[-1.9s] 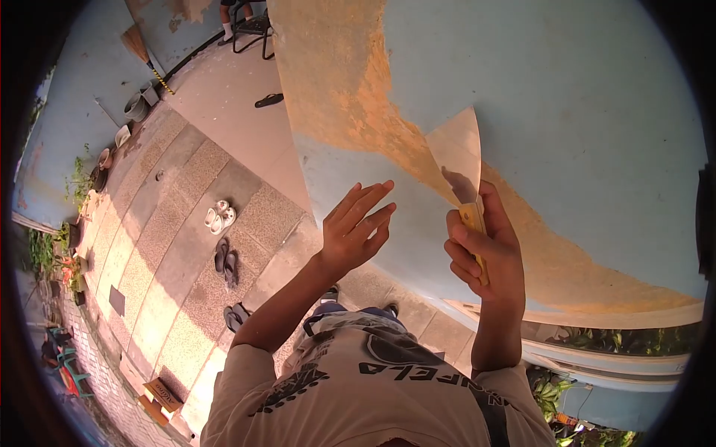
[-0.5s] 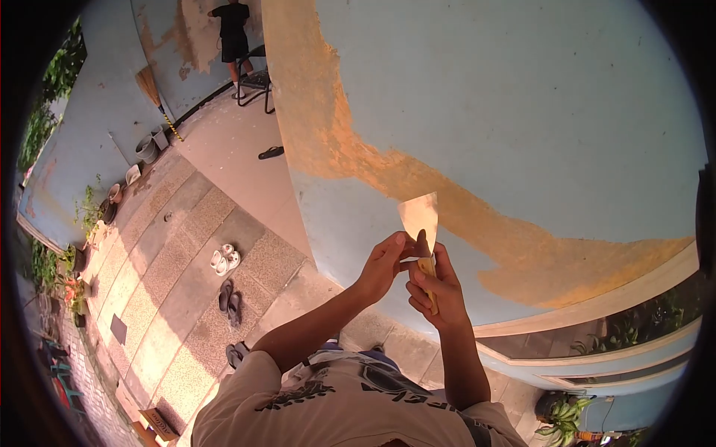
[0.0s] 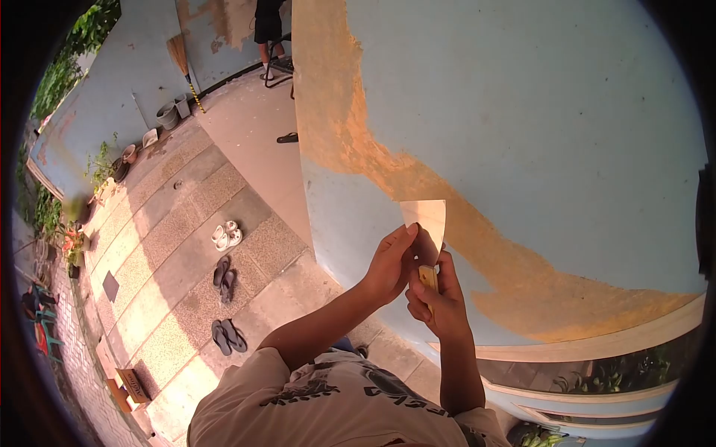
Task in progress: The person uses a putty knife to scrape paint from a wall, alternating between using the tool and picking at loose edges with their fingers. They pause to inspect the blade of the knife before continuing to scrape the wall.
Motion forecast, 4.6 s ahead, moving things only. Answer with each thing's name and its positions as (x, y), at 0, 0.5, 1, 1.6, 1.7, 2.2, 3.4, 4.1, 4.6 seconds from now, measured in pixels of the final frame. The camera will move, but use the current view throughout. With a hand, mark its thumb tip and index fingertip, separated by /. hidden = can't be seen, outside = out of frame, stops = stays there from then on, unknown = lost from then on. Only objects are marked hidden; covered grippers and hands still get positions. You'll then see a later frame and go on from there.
putty knife with wooden handle: (426, 246) (423, 214) (418, 194) (423, 205) (424, 204) (422, 200) (413, 192) (412, 187) (407, 183)
left hand: (410, 223)/(433, 240) (414, 181)/(436, 205) (405, 156)/(428, 190) (403, 170)/(422, 193) (404, 166)/(423, 189) (400, 153)/(408, 181) (394, 153)/(407, 178) (392, 147)/(409, 174) (384, 143)/(398, 171)
right hand: (415, 284)/(424, 243) (408, 242)/(424, 210) (400, 227)/(422, 190) (404, 237)/(421, 207) (404, 235)/(420, 206) (401, 230)/(415, 197) (397, 223)/(411, 190) (396, 219)/(411, 186) (389, 209)/(401, 181)

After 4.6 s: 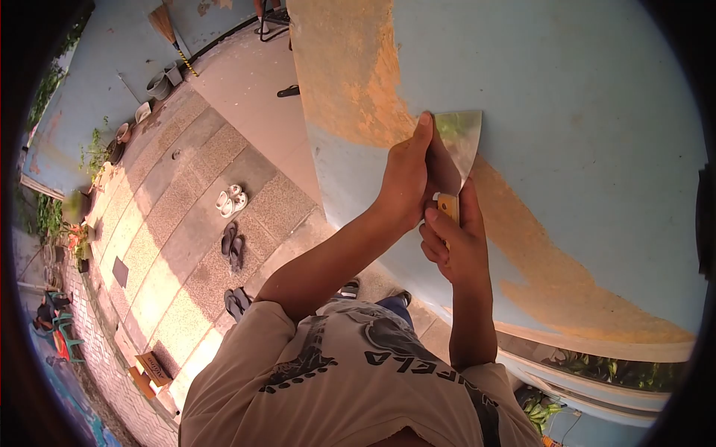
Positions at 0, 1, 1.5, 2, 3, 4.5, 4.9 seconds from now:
putty knife with wooden handle: (451, 172) (465, 196) (468, 196) (471, 193) (473, 193) (462, 337) (446, 410)
left hand: (420, 116)/(438, 154) (447, 141)/(456, 177) (444, 142)/(455, 181) (448, 135)/(455, 174) (448, 132)/(464, 167) (422, 302)/(424, 313) (417, 382)/(415, 387)
right hand: (429, 207)/(441, 166) (443, 228)/(442, 205) (452, 228)/(462, 205) (446, 228)/(462, 206) (447, 227)/(463, 212) (443, 356)/(454, 350) (428, 420)/(440, 415)

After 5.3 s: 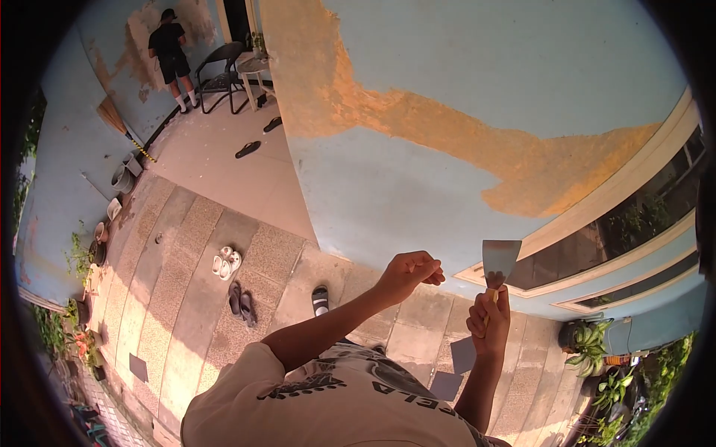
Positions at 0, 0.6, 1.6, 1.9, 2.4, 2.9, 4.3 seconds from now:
putty knife with wooden handle: (497, 275) (360, 168) (403, 137) (412, 125) (424, 129) (412, 119) (397, 112)
left hand: (435, 262)/(437, 272) (324, 182)/(330, 186) (383, 114)/(396, 133) (389, 102)/(398, 124) (401, 109)/(414, 128) (389, 98)/(404, 113) (373, 91)/(395, 107)
right hand: (484, 294)/(492, 285) (352, 187)/(359, 179) (397, 161)/(403, 149) (406, 155)/(411, 141) (420, 154)/(420, 130) (411, 145)/(409, 124) (400, 140)/(400, 124)

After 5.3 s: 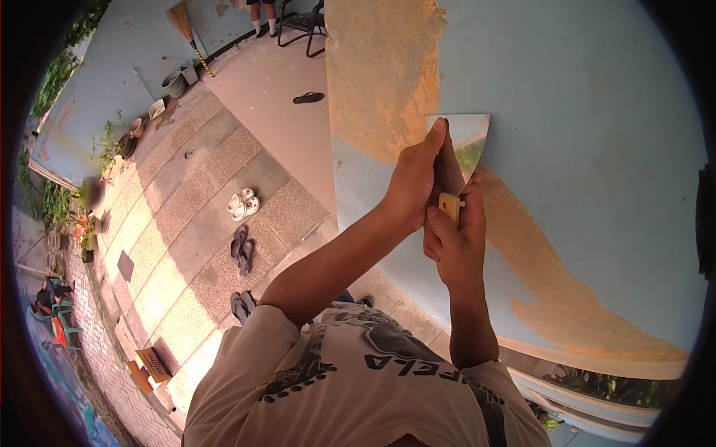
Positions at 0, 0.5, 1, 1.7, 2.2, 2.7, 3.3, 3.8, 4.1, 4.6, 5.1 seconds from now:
putty knife with wooden handle: (454, 173) (459, 186) (456, 179) (458, 184) (466, 193) (486, 220) (447, 172) (406, 240) (348, 208) (315, 180) (312, 200)
left hand: (438, 128)/(456, 159) (447, 131)/(464, 164) (444, 130)/(461, 163) (444, 128)/(461, 164) (457, 131)/(470, 169) (439, 195)/(455, 223) (368, 157)/(383, 178) (329, 162)/(334, 182) (333, 202)/(354, 204) (324, 170)/(337, 185) (321, 190)/(333, 208)
right hand: (434, 215)/(447, 190) (436, 219)/(450, 197) (434, 216)/(448, 188) (431, 219)/(446, 191) (443, 227)/(457, 202) (462, 256)/(476, 235) (417, 208)/(435, 187) (376, 250)/(395, 248) (328, 225)/(353, 214) (273, 227)/(279, 196) (107, 268)/(118, 289)

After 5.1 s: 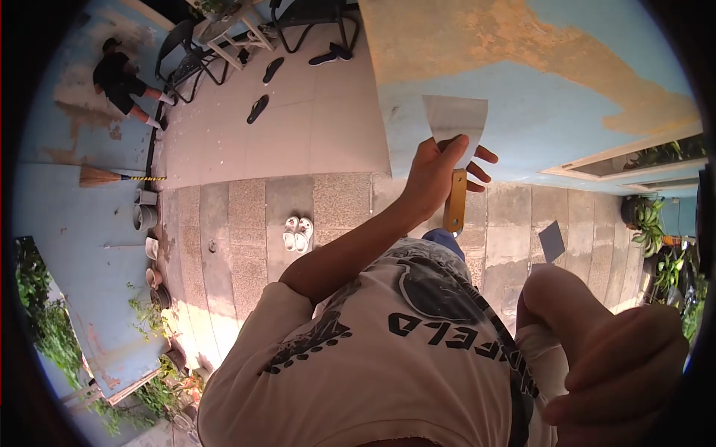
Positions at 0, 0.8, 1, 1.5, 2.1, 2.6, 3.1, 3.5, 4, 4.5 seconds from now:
putty knife with wooden handle: (458, 151) (469, 154) (487, 151) (528, 128) (564, 115) (587, 87) (580, 73) (578, 62) (581, 69) (574, 60)
left hand: (464, 134)/(481, 143) (478, 143)/(488, 146) (494, 141)/(504, 145) (536, 116)/(541, 114) (557, 99)/(563, 106) (570, 56)/(577, 81) (558, 39)/(574, 68) (561, 28)/(577, 54) (561, 33)/(579, 59) (557, 26)/(572, 48)
right hand: (543, 445)/(558, 430) (628, 388)/(611, 386) (658, 384)/(644, 385) (575, 140)/(561, 135) (562, 147)/(553, 150) (583, 108)/(583, 120) (576, 98)/(583, 115) (574, 92)/(581, 109) (577, 101)/(582, 116) (570, 93)/(576, 105)

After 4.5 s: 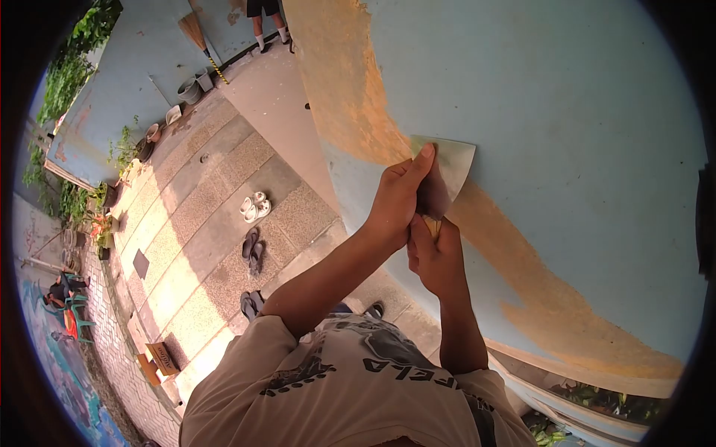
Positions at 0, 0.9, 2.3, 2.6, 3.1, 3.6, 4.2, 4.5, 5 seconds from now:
putty knife with wooden handle: (437, 193) (379, 182) (381, 216) (388, 209) (379, 193) (358, 167) (359, 126) (365, 124) (365, 122)
left hand: (426, 147)/(437, 178) (343, 162)/(356, 173) (326, 208)/(339, 206) (329, 213)/(344, 211) (338, 208)/(357, 203) (315, 173)/(343, 169) (316, 112)/(340, 120) (326, 114)/(347, 117) (340, 103)/(362, 111)
right hand: (411, 221)/(413, 237) (357, 208)/(354, 218) (344, 222)/(377, 217) (355, 221)/(421, 220) (349, 207)/(410, 203) (326, 173)/(378, 180) (335, 145)/(377, 142) (338, 149)/(381, 141) (329, 150)/(376, 135)

